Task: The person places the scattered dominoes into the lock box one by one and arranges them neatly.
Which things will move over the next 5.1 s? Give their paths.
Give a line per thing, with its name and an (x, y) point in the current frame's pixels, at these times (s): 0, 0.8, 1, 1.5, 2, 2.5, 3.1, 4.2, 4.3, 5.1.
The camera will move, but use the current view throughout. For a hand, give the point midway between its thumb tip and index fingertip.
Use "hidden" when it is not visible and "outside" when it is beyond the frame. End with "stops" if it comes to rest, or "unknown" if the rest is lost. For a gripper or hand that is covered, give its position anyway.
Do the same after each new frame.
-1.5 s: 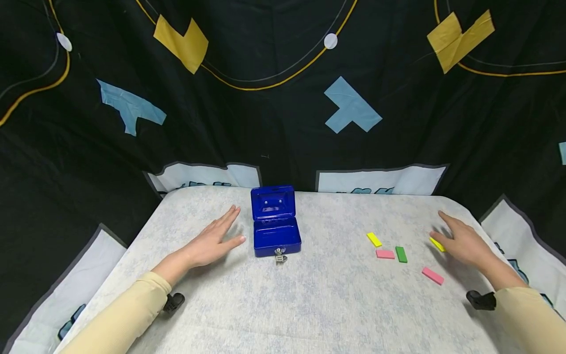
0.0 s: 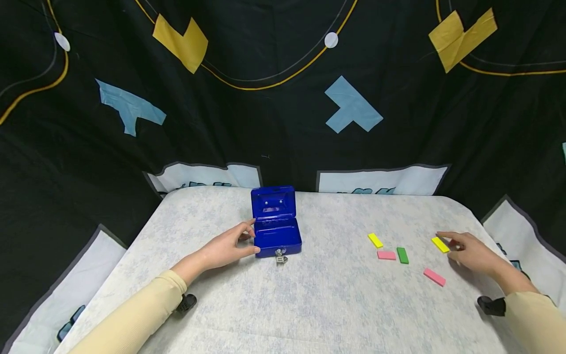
yellow domino: (440, 245) (437, 247) (436, 249) (436, 249) (436, 249) (435, 248) (404, 226) (294, 225) (289, 226) (267, 233)
right hand: (434, 244) (428, 248) (427, 249) (427, 249) (428, 249) (428, 249) (395, 227) (290, 225) (284, 226) (262, 232)

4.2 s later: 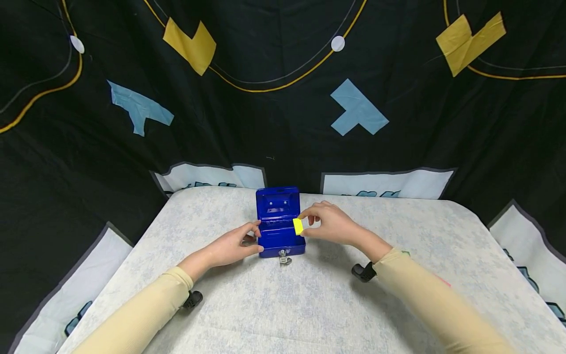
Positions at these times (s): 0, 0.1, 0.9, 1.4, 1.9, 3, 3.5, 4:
yellow domino: (298, 226) (293, 227) (271, 233) (267, 239) stops
right hand: (294, 226) (289, 227) (267, 233) (261, 238) (261, 239) (259, 238) (265, 231) (282, 223)

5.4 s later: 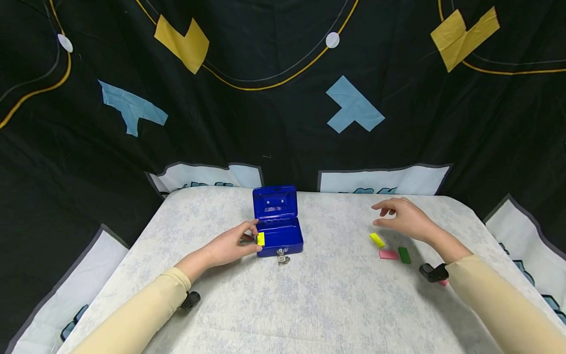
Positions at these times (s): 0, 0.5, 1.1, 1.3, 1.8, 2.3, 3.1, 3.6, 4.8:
right hand: (365, 216) (383, 235) (398, 248) (398, 251) (396, 253) stops

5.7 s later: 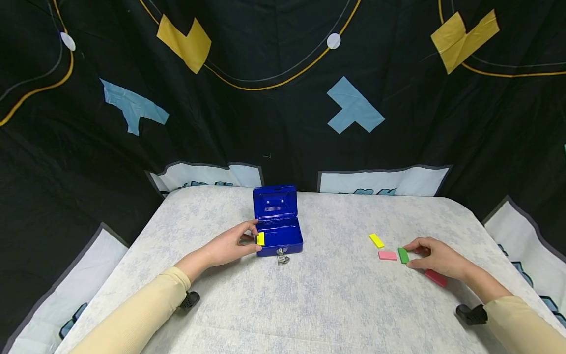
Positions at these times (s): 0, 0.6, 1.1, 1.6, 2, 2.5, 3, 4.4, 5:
green domino: (403, 256) (402, 255) (393, 237) (368, 229) (350, 226) (327, 223) (312, 225) (273, 229) (269, 235)
right hand: (396, 256) (395, 255) (386, 237) (363, 230) (345, 227) (322, 224) (307, 225) (269, 230) (265, 234)

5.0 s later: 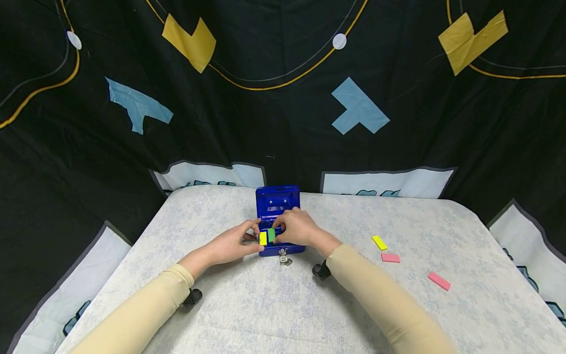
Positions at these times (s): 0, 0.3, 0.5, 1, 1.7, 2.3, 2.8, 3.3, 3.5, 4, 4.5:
right hand: (267, 235) (267, 237) (267, 238) (266, 238) (266, 238) (269, 232) (279, 225) (299, 223) (310, 222) (343, 220) (366, 228)

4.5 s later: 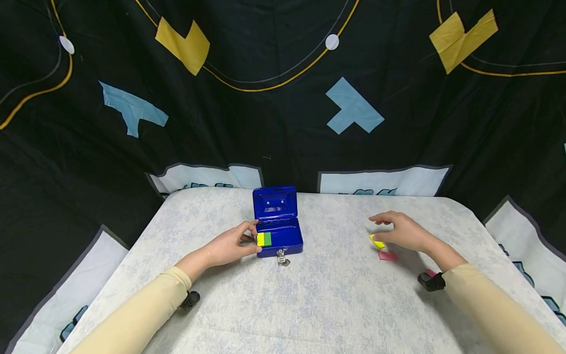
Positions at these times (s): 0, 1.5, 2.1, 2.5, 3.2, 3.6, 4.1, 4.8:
right hand: (363, 227) (369, 240) (368, 237) (369, 238) (369, 238) (369, 238) (370, 238) (367, 231)

